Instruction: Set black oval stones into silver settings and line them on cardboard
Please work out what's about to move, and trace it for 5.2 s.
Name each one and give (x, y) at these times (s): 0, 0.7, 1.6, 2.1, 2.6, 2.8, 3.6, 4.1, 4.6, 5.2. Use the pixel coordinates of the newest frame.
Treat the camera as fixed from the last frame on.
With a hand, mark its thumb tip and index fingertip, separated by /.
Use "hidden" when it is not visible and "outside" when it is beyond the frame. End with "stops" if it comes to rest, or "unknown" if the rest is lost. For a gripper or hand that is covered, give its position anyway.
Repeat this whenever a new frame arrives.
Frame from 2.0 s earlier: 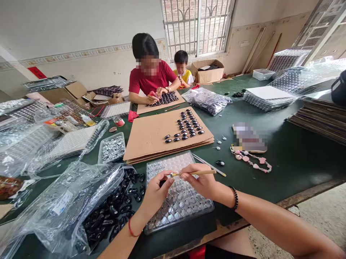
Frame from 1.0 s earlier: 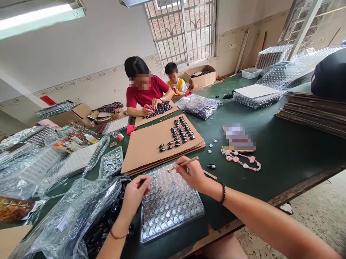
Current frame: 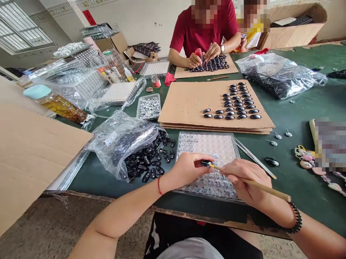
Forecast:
wooden picker stick: (249, 183) (236, 172) (244, 125) (218, 99) (214, 102) (214, 103) (205, 104) (220, 96) (221, 152) (234, 152)
black oval stone: (205, 163) (203, 166) (224, 130) (217, 111) (215, 108) (217, 107) hidden hidden (216, 107) (216, 107)
left hand: (215, 171)/(214, 162) (213, 171)/(216, 169) (191, 140)/(194, 137) (192, 143)/(194, 141) (194, 146)/(196, 145) (194, 147)/(196, 146) (197, 147)/(199, 145) (198, 146)/(197, 143) (203, 152)/(201, 147) (166, 115)/(164, 104)
right hand: (227, 175)/(221, 175) (225, 167)/(222, 176) (227, 131)/(225, 129) (220, 105)/(217, 106) (216, 105)/(218, 108) (217, 106)/(217, 108) (208, 108)/(207, 109) (213, 104)/(211, 113) (209, 150)/(206, 154) (219, 149)/(214, 152)

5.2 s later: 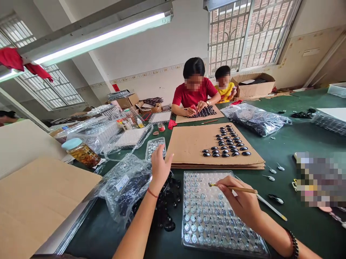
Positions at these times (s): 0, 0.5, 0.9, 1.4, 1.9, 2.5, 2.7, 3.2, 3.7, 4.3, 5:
wooden picker stick: (234, 188) (225, 188) (221, 190) (221, 180) (220, 184) (221, 179) (231, 173) (235, 171) (230, 186) (226, 191) (231, 174)
handful of black oval stones: hidden hidden hidden hidden (174, 184) (176, 174) (187, 181) (195, 194) (201, 195) (201, 194) (198, 189)
silver setting: hidden hidden hidden hidden hidden hidden (220, 181) (217, 181) (208, 189) (209, 189) hidden
left hand: (175, 157)/(173, 148) (204, 186)/(211, 179) (205, 185)/(204, 192) (178, 188)/(179, 176) (181, 189)/(180, 185) (184, 162)/(184, 160) (194, 166)/(196, 166) (205, 179)/(205, 180) (216, 195)/(213, 192) (215, 194)/(214, 188) (213, 187)/(208, 181)
right hand: (221, 186)/(218, 189) (216, 188)/(216, 192) (213, 189)/(213, 193) (217, 178)/(217, 184) (215, 186)/(218, 189) (219, 179)/(221, 185) (226, 171)/(226, 179) (232, 165)/(227, 173) (225, 185)/(222, 191) (221, 190)/(218, 194) (226, 164)/(225, 181)

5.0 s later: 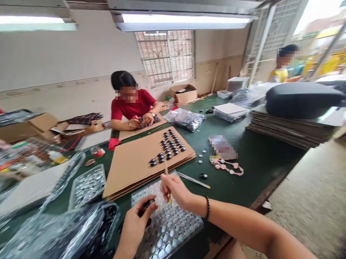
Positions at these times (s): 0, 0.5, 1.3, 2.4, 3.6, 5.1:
wooden picker stick: (168, 181) (154, 186) (166, 155) (167, 171) hidden (171, 172)
black oval stone: (148, 204) (150, 203) (162, 158) hidden (160, 154) (160, 154)
black oval stone: hidden hidden hidden hidden (143, 212) (103, 199)
handful of black oval stones: (144, 214) (146, 210) (135, 223) (129, 222) hidden hidden
left hand: (157, 202)/(156, 198) (162, 204)/(154, 192) (138, 202)/(143, 196) (129, 200)/(131, 199) (151, 207)/(154, 200) (116, 188)/(117, 184)
right hand: (162, 175)/(164, 191) (157, 202)/(154, 200) (160, 165)/(160, 164) (162, 170)/(164, 178) (154, 206)/(151, 208) (171, 167)/(170, 170)

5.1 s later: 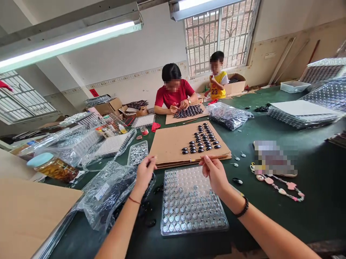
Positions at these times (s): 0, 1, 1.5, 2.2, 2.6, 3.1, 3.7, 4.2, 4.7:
wooden picker stick: (204, 161) (202, 175) (197, 185) (193, 172) (191, 166) (188, 172) (190, 136) (180, 143) (193, 156)
black oval stone: (149, 163) (181, 182) (181, 183) (180, 184) (181, 183) (181, 181) (188, 143) (183, 146) (184, 146)
handful of black oval stones: hidden (175, 186) (174, 187) (178, 187) (181, 187) (175, 190) (168, 193) (169, 193) (173, 192)
left hand: (157, 159)/(157, 156) (187, 187)/(186, 181) (187, 186)/(187, 180) (186, 182)/(190, 182) (184, 180)/(186, 179) (184, 181)/(184, 178) (170, 186)/(167, 178) (173, 186)/(170, 179) (178, 186)/(176, 178)
right hand: (206, 156)/(203, 159) (197, 176)/(191, 177) (191, 185)/(187, 187) (188, 187)/(186, 191) (188, 172)/(190, 177) (184, 182)/(182, 181) (190, 144)/(189, 143) (184, 144)/(185, 147) (190, 158)/(191, 161)

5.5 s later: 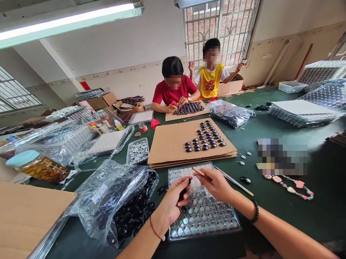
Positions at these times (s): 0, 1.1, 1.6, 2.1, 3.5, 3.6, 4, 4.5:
wooden picker stick: (202, 174) (208, 171) (210, 176) (205, 183) (220, 163) (221, 163) (218, 166) (213, 176)
black oval stone: hidden hidden hidden hidden (145, 152) (160, 164) (177, 178) (187, 184)
silver setting: hidden hidden hidden hidden (199, 164) (200, 163) (196, 168) (191, 181)
left hand: (189, 180)/(192, 179) (184, 177)/(185, 176) (186, 177)/(187, 183) (189, 182)/(190, 185) (155, 150)/(153, 147) (167, 158)/(166, 157) (184, 176)/(184, 177) (195, 187)/(193, 182)
right hand: (198, 176)/(194, 178) (203, 174)/(202, 182) (201, 180)/(199, 185) (199, 184)/(196, 186) (217, 162)/(209, 163) (216, 162)/(209, 163) (213, 167)/(206, 168) (207, 178)/(202, 179)

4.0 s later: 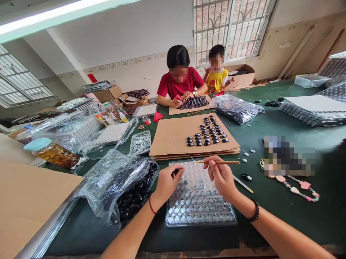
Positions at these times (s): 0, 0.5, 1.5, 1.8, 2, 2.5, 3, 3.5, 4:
wooden picker stick: (217, 162) (211, 171) (205, 184) (207, 168) (214, 162) (214, 160) (213, 159) (208, 166) (204, 176)
black oval stone: (176, 171) (186, 177) (187, 178) (185, 180) (176, 166) (187, 133) (189, 134) stops
silver setting: (195, 162) (190, 174) (188, 178) hidden hidden hidden hidden hidden hidden
left hand: (183, 169)/(183, 170) (193, 181)/(192, 176) (191, 181)/(193, 176) (191, 180)/(192, 177) (182, 167)/(182, 164) (191, 133)/(189, 132) (193, 131)/(190, 130) (172, 154)/(174, 156) (176, 160)/(179, 158)
right hand: (212, 162)/(205, 163) (206, 172)/(201, 174) (198, 185)/(194, 186) (205, 169)/(201, 174) (213, 158)/(209, 164) (213, 156)/(208, 163) (212, 156)/(207, 163) (204, 166)/(202, 173) (199, 179)/(200, 185)

